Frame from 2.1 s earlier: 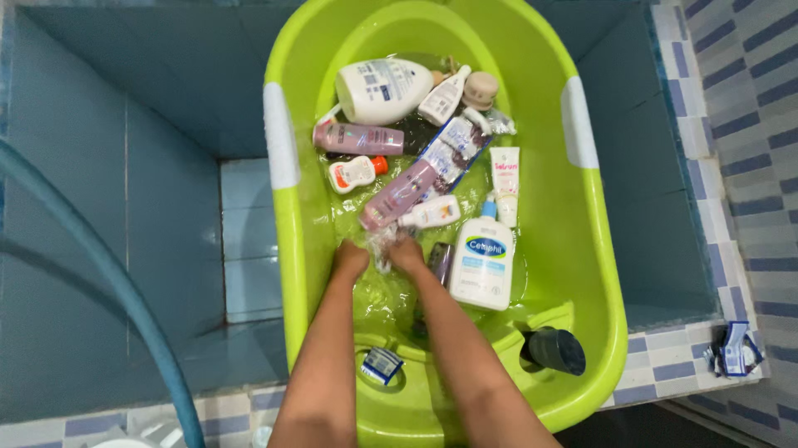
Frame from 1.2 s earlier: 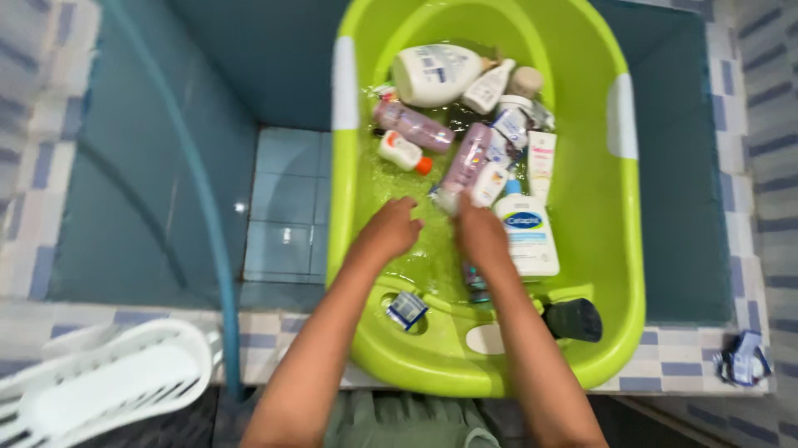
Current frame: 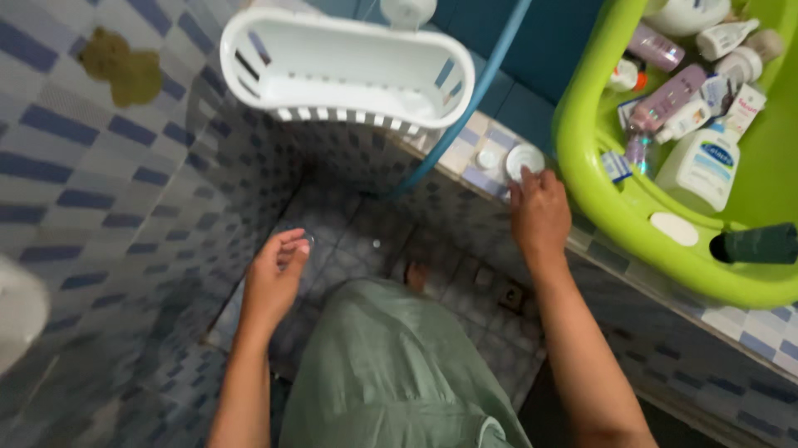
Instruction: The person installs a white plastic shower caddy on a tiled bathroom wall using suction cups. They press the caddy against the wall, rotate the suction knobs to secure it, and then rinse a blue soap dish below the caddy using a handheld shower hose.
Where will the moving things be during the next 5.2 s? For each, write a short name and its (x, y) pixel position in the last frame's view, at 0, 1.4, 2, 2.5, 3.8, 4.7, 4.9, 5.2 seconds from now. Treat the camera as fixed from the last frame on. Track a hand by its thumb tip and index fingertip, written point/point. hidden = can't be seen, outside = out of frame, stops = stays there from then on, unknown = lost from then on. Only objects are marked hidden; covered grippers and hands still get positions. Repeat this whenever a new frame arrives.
white plastic shower caddy: (347, 72) (347, 72) (347, 72) (347, 72) (389, 129) (371, 141) (377, 107) (378, 110)
round white suction hook: (525, 163) hidden (594, 259) (594, 259) (558, 201) (347, 14) (329, 38) (331, 90)
small white locking knob: (377, 244) hidden (319, 344) (524, 236) (504, 191) stops
left hand: (306, 250)/(303, 235) (374, 413)/(371, 408) (318, 354)/(321, 337) (470, 278)/(447, 236) (331, 104)/(318, 80) (325, 91)/(307, 76) (321, 90)/(305, 78) (328, 115)/(313, 110)
right hand: (511, 186)/(520, 176) (405, 343)/(403, 324) (311, 377)/(307, 356) (526, 257)/(544, 229) (541, 229)/(567, 178) (353, 48)/(352, 18) (347, 77)/(341, 53) (359, 120)/(345, 111)

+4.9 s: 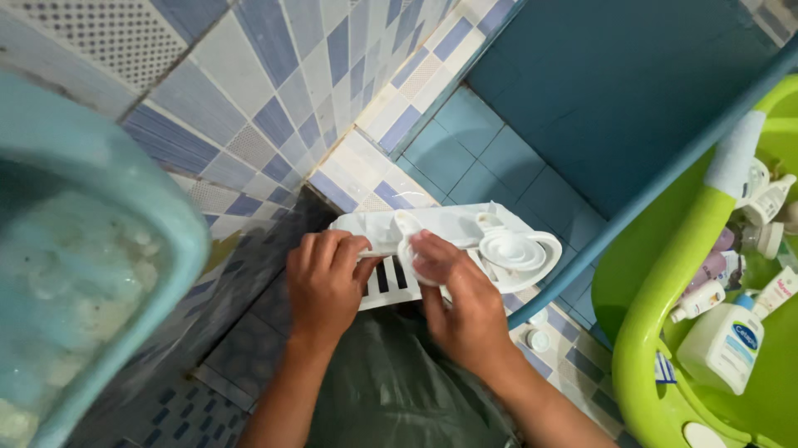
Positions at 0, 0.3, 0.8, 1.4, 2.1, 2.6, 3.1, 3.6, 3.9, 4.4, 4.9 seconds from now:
white plastic shower caddy: (430, 249) (427, 251) (422, 263) (433, 264) (434, 264) (443, 265) (433, 300) (422, 288) (425, 300) (418, 296) (409, 302)
round white suction hook: (415, 251) (399, 283) (394, 313) (400, 328) (406, 328) (411, 332) (378, 251) (391, 197) (391, 197) (365, 179) (377, 220)
left hand: (381, 255)/(366, 245) (383, 281)/(368, 277) (368, 295)/(367, 303) (382, 301)/(397, 259) (392, 303)/(394, 262) (402, 297)/(367, 255) (381, 265)/(351, 248) (393, 293)/(380, 300) (362, 266)/(333, 244) (358, 261)/(344, 249) (354, 270)/(343, 260)
right hand: (421, 277)/(423, 261) (421, 308)/(409, 304) (409, 347)/(398, 334) (404, 360)/(384, 305) (550, 319)/(529, 280) (505, 305)/(510, 267) (487, 265)/(493, 242) (486, 263)/(494, 239) (501, 278)/(529, 215) (351, 171)/(380, 126) (373, 239)/(375, 205)

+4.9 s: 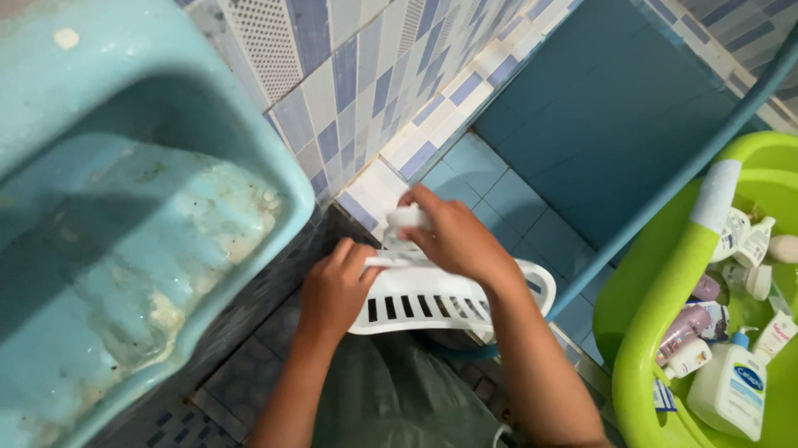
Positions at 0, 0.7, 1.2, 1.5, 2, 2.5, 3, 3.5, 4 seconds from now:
white plastic shower caddy: (430, 296) (445, 278) (447, 282) (451, 282) (465, 287) (453, 291) (463, 355) outside outside
round white suction hook: (407, 220) (441, 325) (429, 348) (429, 351) (426, 342) (420, 343) (417, 311) (430, 402) outside
left hand: (382, 267)/(372, 257) (403, 312)/(399, 308) (409, 331)/(411, 289) (408, 328)/(410, 294) (410, 328)/(408, 289) (407, 333)/(405, 294) (414, 336)/(407, 302) (429, 429)/(409, 402) outside
right hand: (402, 236)/(404, 209) (460, 363)/(431, 320) (437, 372)/(417, 339) (434, 345)/(426, 322) (489, 397)/(489, 351) (515, 321)/(493, 273) (508, 324)/(502, 285) (553, 404)/(549, 361) outside/(634, 433)

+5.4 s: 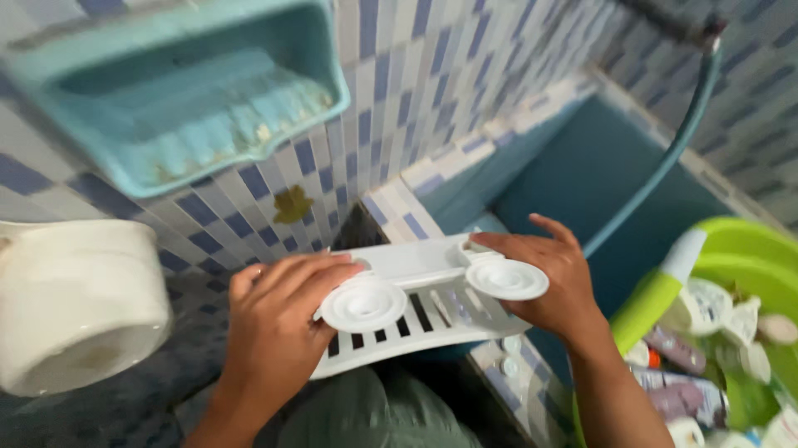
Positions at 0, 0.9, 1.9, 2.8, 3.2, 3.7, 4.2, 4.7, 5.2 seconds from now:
white plastic shower caddy: (418, 299) outside outside outside outside outside outside outside outside
right hand: (482, 277)/(477, 240) outside outside outside outside unknown

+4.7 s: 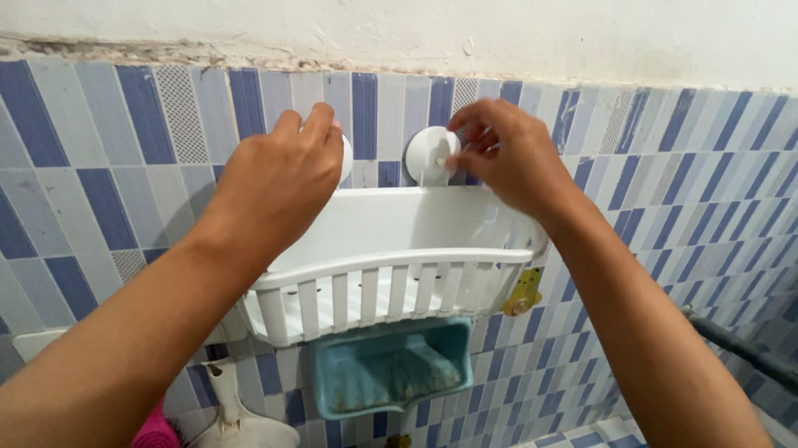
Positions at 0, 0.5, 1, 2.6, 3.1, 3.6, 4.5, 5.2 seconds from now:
white plastic shower caddy: (389, 265) (396, 269) (383, 274) hidden hidden hidden (390, 290) (386, 288)
round white suction hook: (342, 159) (349, 160) (301, 147) stops
small white locking knob: hidden hidden hidden outside outside (533, 275) (425, 170) (428, 169)
left hand: (312, 147)/(308, 147) (309, 156)/(317, 154) (394, 175)/(389, 140) unknown
right hand: (446, 159)/(448, 130) (435, 178)/(438, 147) (434, 184)/(446, 150) outside outside (523, 286)/(552, 281) (440, 186)/(444, 159) (444, 187)/(445, 161)

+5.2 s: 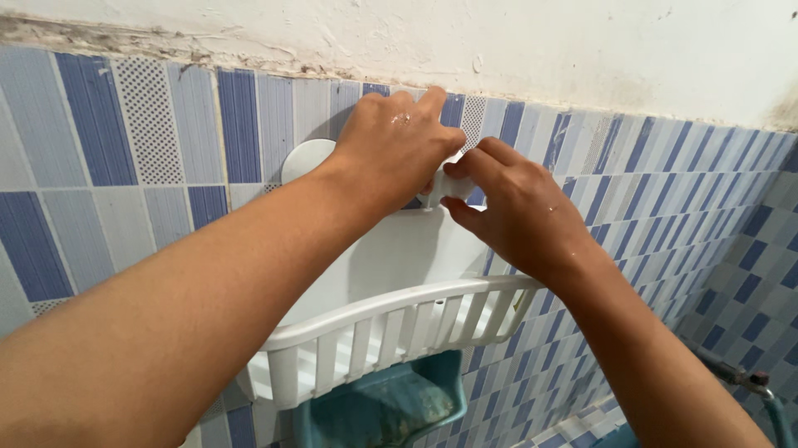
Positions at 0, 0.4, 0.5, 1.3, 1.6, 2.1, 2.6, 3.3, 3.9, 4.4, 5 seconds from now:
left hand: (422, 176)/(437, 153) (423, 176)/(432, 154) (422, 176)/(433, 154) (422, 180)/(432, 149) (425, 179)/(433, 153) (426, 174)/(432, 153) (424, 178)/(429, 153) (422, 180)/(429, 155) stops
right hand: (454, 201)/(455, 175) (453, 202)/(452, 178) (452, 203)/(451, 179) (443, 202)/(474, 182) (431, 179)/(461, 159) (445, 199)/(448, 177) (452, 197)/(468, 179) (443, 209)/(481, 169) (433, 204)/(476, 172) (436, 198)/(500, 225) (437, 190)/(499, 216)

